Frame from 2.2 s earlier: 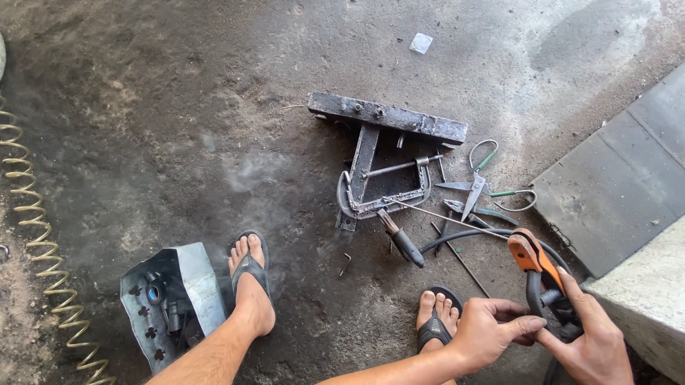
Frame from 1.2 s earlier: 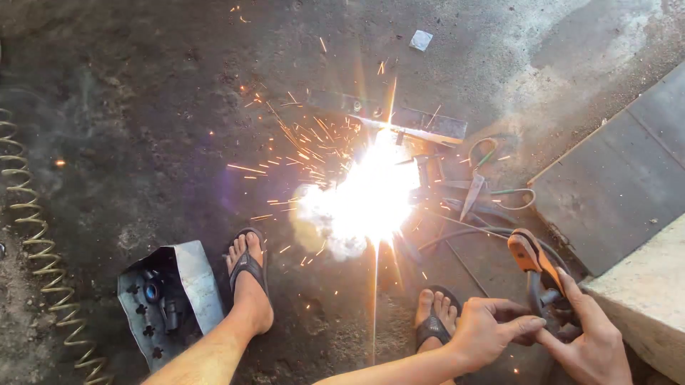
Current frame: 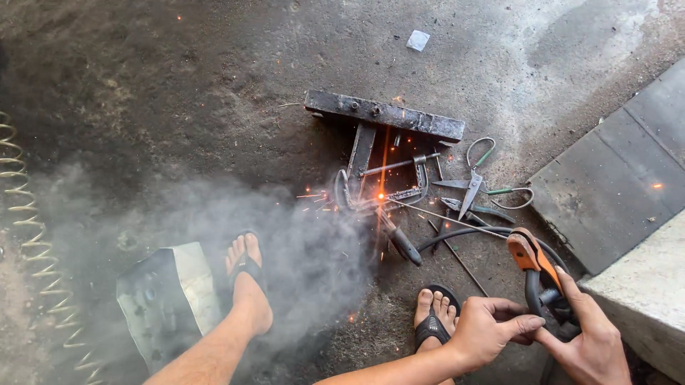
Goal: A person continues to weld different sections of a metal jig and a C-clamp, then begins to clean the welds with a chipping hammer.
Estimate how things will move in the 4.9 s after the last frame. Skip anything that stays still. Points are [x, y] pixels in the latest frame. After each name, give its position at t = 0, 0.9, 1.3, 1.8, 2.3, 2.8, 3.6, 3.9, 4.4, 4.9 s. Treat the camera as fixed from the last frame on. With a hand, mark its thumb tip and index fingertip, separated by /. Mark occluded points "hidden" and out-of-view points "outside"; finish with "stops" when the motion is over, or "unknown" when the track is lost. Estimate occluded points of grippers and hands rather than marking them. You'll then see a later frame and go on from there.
left hand: [539, 320]/[536, 318] [538, 318]/[536, 318] [538, 317]/[535, 319] [539, 318]/[533, 320] [550, 324]/[544, 322] [575, 369]/[541, 310] [574, 366]/[545, 303] stops
right hand: [533, 325]/[560, 271] [533, 324]/[559, 270] [532, 325]/[558, 269] [530, 325]/[557, 269] [541, 327]/[571, 271] [539, 323]/[566, 268] [538, 315]/[561, 261] stops

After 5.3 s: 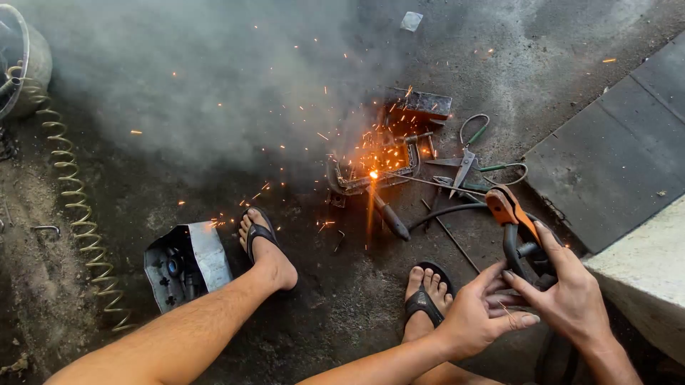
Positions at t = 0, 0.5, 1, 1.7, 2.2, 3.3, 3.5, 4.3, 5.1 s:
orange and black electrode holder with welding rod: [521, 231] [519, 230] [516, 230] [516, 229] [514, 230] [513, 229] [513, 229] [571, 198] [595, 186]
left hand: [529, 320]/[518, 260] [528, 319]/[517, 263] [528, 317]/[512, 261] [526, 315]/[511, 262] [525, 315]/[510, 260] [525, 313]/[512, 258] [524, 313]/[512, 261] [516, 307]/[504, 267] [475, 266]/[477, 261]
right hand: [513, 279]/[539, 222] [510, 279]/[536, 223] [507, 279]/[532, 222] [508, 277]/[533, 222] [507, 277]/[532, 221] [505, 274]/[528, 220] [505, 275]/[529, 220] [540, 228]/[593, 201] [524, 187]/[545, 174]

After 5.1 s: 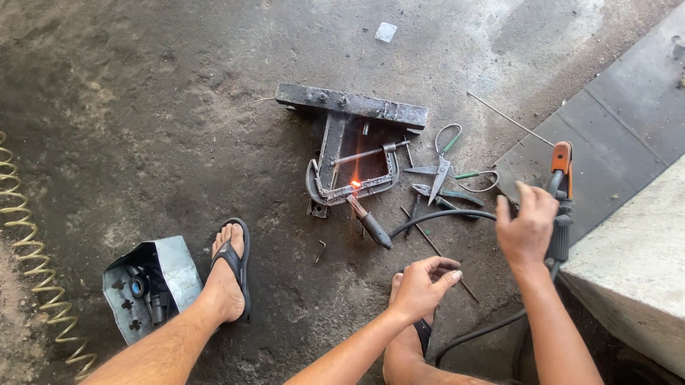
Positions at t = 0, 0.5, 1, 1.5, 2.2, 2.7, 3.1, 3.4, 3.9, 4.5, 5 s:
green-handled metal scissors: [443, 169] [450, 161] [461, 211] [396, 232] [375, 214] [358, 194] [347, 172] [335, 178] [346, 180] [349, 181] [342, 184]
left hand: [459, 274]/[460, 268] [436, 252]/[437, 248] [411, 239]/[409, 250] [396, 232]/[387, 201] [364, 199]/[382, 198] [353, 186]/[370, 183] [363, 206]/[371, 207] [370, 235]/[373, 230] [376, 243]/[381, 243] [382, 252]/[383, 251] [390, 253]/[393, 252]
right hand: [500, 196]/[518, 183] [458, 185]/[473, 181] [442, 234]/[456, 235] [419, 249]/[425, 240] [374, 241]/[417, 190] [346, 203]/[374, 166] [346, 179]/[371, 151] [340, 184]/[360, 155] [338, 181]/[361, 171] [342, 181]/[356, 173] [333, 185]/[341, 178]

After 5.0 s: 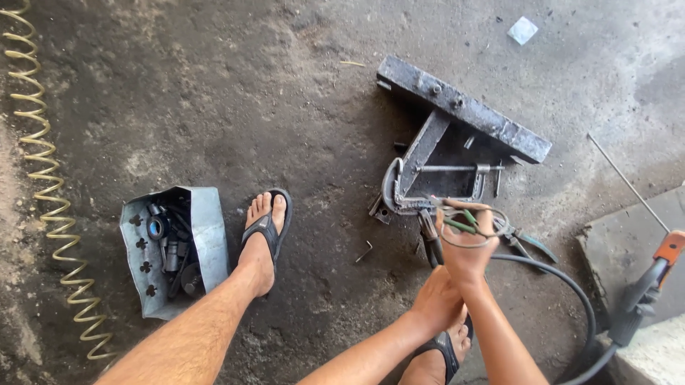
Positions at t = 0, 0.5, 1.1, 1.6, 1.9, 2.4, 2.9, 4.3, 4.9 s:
green-handled metal scissors: [457, 217] [463, 222] [473, 229] [453, 238] [462, 234] [459, 229] [461, 223] [540, 300] [534, 307]
metal C-clamp: [433, 190] [433, 190] [433, 190] [433, 190] [433, 190] [433, 190] [433, 190] [435, 192] [487, 215]
left hand: [457, 290]/[463, 291] [459, 291]/[466, 289] [458, 290]/[466, 297] [459, 292]/[462, 298] [463, 290]/[460, 299] [464, 295]/[461, 304] [460, 293]/[459, 302] [402, 176]/[399, 171] [469, 201]/[476, 191]
right hand: [435, 209]/[451, 207] [440, 208]/[455, 211] [450, 216]/[469, 218] [431, 244]/[455, 231] [445, 225]/[454, 231] [444, 221]/[452, 218] [447, 214]/[445, 212] [549, 286]/[559, 298] [541, 243]/[580, 206]

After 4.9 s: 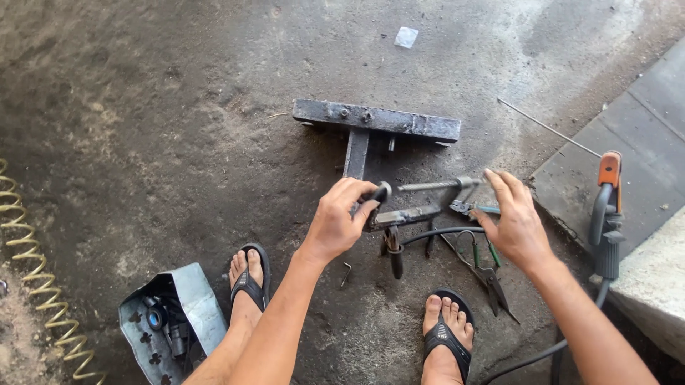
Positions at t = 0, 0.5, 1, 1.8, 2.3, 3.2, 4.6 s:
orange and black electrode holder with welding rod: [608, 204] [608, 204] [608, 204] [608, 204] [608, 204] [619, 218] [522, 285]
metal C-clamp: [417, 204] [430, 215] [404, 194] [384, 182] [370, 180] stops
left hand: [377, 200]/[379, 189] [376, 175]/[382, 166] [357, 169]/[359, 165] [389, 230]/[374, 228] [359, 216]/[352, 222] [356, 211]/[338, 212] [357, 209]/[335, 214]
right hand: [474, 212]/[488, 169] [481, 269]/[486, 248] [426, 250]/[441, 251] [376, 274]/[383, 237] [600, 229]/[656, 213] [584, 235]/[633, 232] [501, 329]/[550, 275]

